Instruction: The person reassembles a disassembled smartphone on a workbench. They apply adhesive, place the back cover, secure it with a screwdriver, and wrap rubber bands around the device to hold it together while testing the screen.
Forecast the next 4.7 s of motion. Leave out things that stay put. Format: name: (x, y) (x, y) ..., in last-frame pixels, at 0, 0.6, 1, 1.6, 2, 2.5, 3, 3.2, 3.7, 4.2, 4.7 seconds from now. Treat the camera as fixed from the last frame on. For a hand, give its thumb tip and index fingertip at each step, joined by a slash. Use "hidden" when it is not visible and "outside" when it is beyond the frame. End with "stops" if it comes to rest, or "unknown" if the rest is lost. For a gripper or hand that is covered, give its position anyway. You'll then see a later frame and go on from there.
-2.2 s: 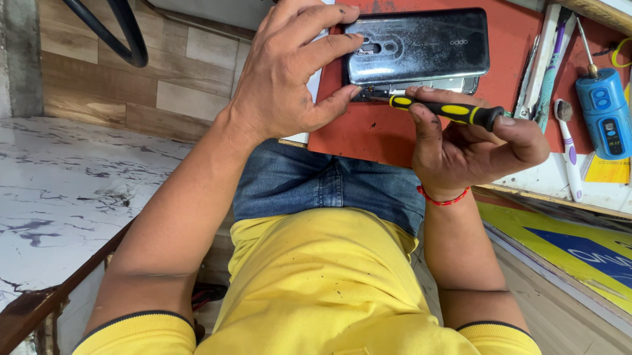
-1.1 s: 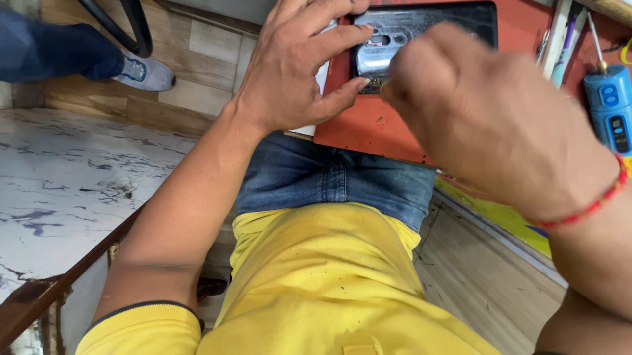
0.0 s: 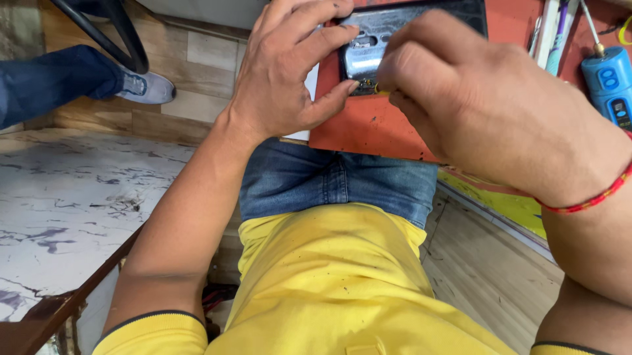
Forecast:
dark Oppo smartphone with back cover: (390, 37) (406, 50) (412, 53) (410, 59) (409, 62) (407, 60) (403, 62) (362, 61) (387, 64) (414, 71) (441, 75)
black and yellow screwdriver: (381, 89) (453, 120) (451, 107) stops
left hand: (346, 87)/(347, 38) (352, 94)/(357, 18) (351, 92)/(351, 2) (356, 104)/(354, 15) (359, 108)/(364, 31) (360, 107)/(369, 37) (360, 107)/(366, 37) (350, 103)/(354, 34) (348, 105)/(347, 29) (370, 117)/(372, 34) (408, 91)/(407, 62)
right hand: (402, 103)/(409, 87) (466, 128)/(485, 118) (436, 84)/(440, 5) (438, 100)/(438, 25) (440, 103)/(437, 39) (404, 95)/(416, 35) (404, 93)/(414, 33) (372, 82)/(370, 58) (395, 92)/(394, 36) (457, 97)/(477, 21) (470, 92)/(496, 44)

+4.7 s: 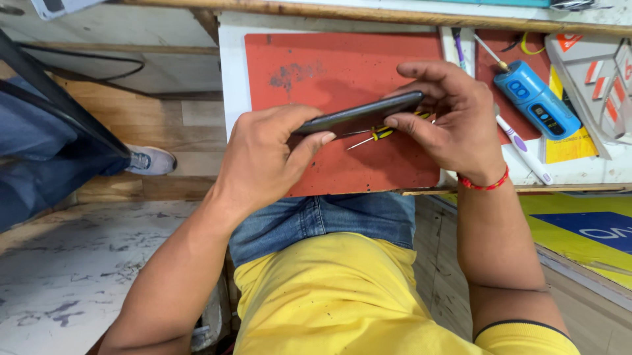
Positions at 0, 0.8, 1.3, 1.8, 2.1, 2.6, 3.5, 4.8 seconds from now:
dark Oppo smartphone with back cover: (357, 114) (343, 114) (307, 151) (310, 169) (322, 178) (322, 227) (293, 171) (305, 195)
orange rubber band: hidden outside outside outside (403, 109) (363, 184) (358, 151) (311, 162)
left hand: (327, 137)/(318, 114) (318, 139)/(316, 128) (309, 140)/(311, 123) (309, 152)/(313, 143) (317, 170)/(326, 150) (311, 201)/(325, 176) (291, 164)/(291, 142) (310, 172)/(323, 168)
right hand: (393, 120)/(402, 75) (394, 114)/(400, 85) (463, 34)/(467, 10) (485, 14)/(487, 12) (397, 122)/(399, 123) (394, 183)/(385, 187) (456, 202)/(492, 127) (357, 168)/(349, 146)

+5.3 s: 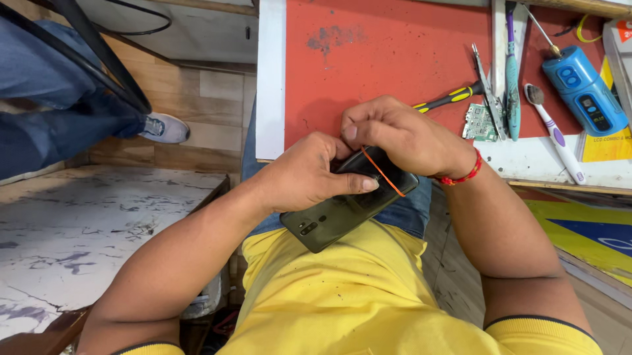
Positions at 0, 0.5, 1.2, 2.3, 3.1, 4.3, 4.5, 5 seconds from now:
dark Oppo smartphone with back cover: (346, 202) (348, 207) (359, 185) (346, 133) (367, 182) (376, 134) (344, 184) (343, 178)
orange rubber band: (383, 173) (388, 180) (350, 219) (346, 185) (347, 230) (305, 214) (299, 211) (296, 210)
green rubber band: hidden hidden hidden hidden hidden (400, 161) (381, 157) (369, 160)
left hand: (374, 188)/(372, 182) (375, 194)/(373, 187) (359, 191)/(365, 175) (343, 105)/(351, 99) (355, 165)/(373, 151) (362, 149)/(363, 124) (377, 171)/(364, 153) (360, 171)/(359, 158)
right hand: (357, 135)/(363, 153) (357, 140)/(353, 155) (378, 169)/(402, 121) unknown

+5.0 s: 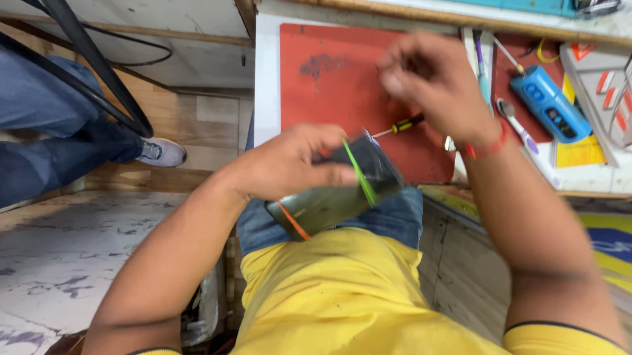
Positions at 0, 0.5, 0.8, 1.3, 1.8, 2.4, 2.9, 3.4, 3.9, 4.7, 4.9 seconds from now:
dark Oppo smartphone with back cover: (336, 189) (340, 135) (335, 135) (333, 144) (337, 164) (340, 163) (362, 126) (357, 98) (352, 114) (360, 138) (314, 139)
orange rubber band: (293, 221) (314, 185) (314, 186) (310, 191) (296, 190) (300, 192) (434, 124) (386, 60) (367, 74) (369, 94) (315, 105)
green rubber band: (358, 173) (356, 98) (349, 96) (352, 100) (372, 137) (378, 136) (308, 108) (320, 150) (337, 171) (346, 198) (301, 207)
yellow rubber band: (549, 51) (549, 51) (549, 51) (549, 51) (549, 51) (549, 51) (549, 51) (549, 51) (549, 49) (419, 124) (379, 147)
left hand: (351, 182)/(350, 170) (343, 104)/(356, 102) (335, 101)/(349, 102) (339, 110)/(349, 111) (356, 147)/(359, 141) (357, 145)/(355, 140) (330, 135)/(320, 111) (330, 133)/(331, 103) (333, 133)/(342, 105) (341, 156)/(354, 123) (294, 154)/(311, 115)
right hand: (378, 89)/(377, 65) (392, 114)/(394, 81) (383, 122)/(380, 77) (388, 111)/(375, 91) (347, 88)/(347, 111) (352, 77)/(359, 103) (386, 139)/(402, 97) (553, 76)/(555, 65) (542, 70)/(547, 62) (387, 127)/(376, 122) (424, 165)/(423, 166)

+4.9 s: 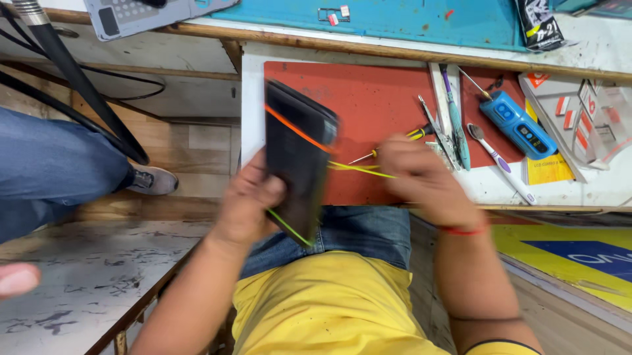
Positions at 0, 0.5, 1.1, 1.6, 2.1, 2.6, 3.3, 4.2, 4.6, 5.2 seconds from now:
dark Oppo smartphone with back cover: (299, 162) (293, 133) (363, 195) (340, 135) (346, 138) (363, 153) (294, 107) (305, 104) stops
orange rubber band: (298, 130) (311, 94) (336, 98) (358, 101) (362, 103) (377, 118) (321, 160) stops
green rubber band: (289, 228) (266, 190) (291, 192) (313, 195) (326, 200) (343, 207) (265, 55) (295, 56) stops
yellow rubber band: (357, 169) (355, 189) (364, 197) (325, 145) (334, 149) (346, 167) (294, 116) (302, 122) stops
left hand: (280, 177)/(295, 139) (288, 149)/(297, 138) (339, 215)/(340, 196) (323, 153)/(328, 139) (334, 159)/(332, 135) (354, 171)/(328, 148) (234, 77)/(319, 73) (233, 75)/(320, 65) (238, 79)/(315, 69) (246, 74)/(319, 67)
right hand: (406, 182)/(406, 182) (451, 273)/(410, 221) (371, 233)/(355, 184) (366, 158)/(396, 128) (374, 157)/(397, 129) (414, 117)/(412, 99) (370, 158)/(373, 158) (367, 108)/(378, 94) (342, 152)/(347, 124) (348, 134)/(369, 80)

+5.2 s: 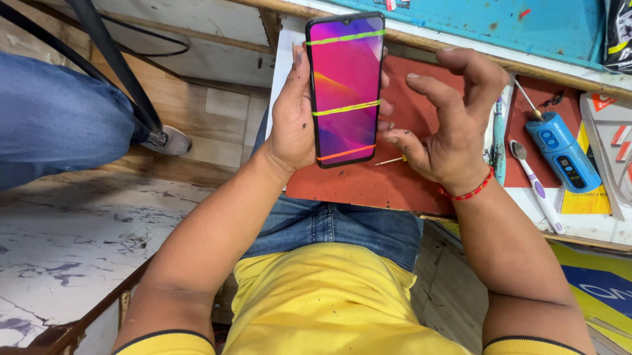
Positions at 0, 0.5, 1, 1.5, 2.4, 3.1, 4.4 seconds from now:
dark Oppo smartphone with back cover: (346, 91) (333, 87) (348, 94) (350, 104) (349, 104) (341, 105) (345, 96)
green rubber band: (346, 37) (325, 36) (348, 44) (353, 52) (351, 51) (315, 49) (344, 43)
left hand: (291, 48)/(368, 54) (273, 47)/(358, 53) (298, 48)/(375, 62) (306, 54)/(379, 63) (299, 56)/(375, 75) (283, 58)/(361, 71) (295, 56)/(366, 65)
right hand: (383, 130)/(418, 78) (399, 111)/(402, 94) (421, 112)/(424, 94) (436, 100)/(439, 82) (423, 102)/(424, 92) (379, 167)/(359, 162) (375, 173)/(355, 162)

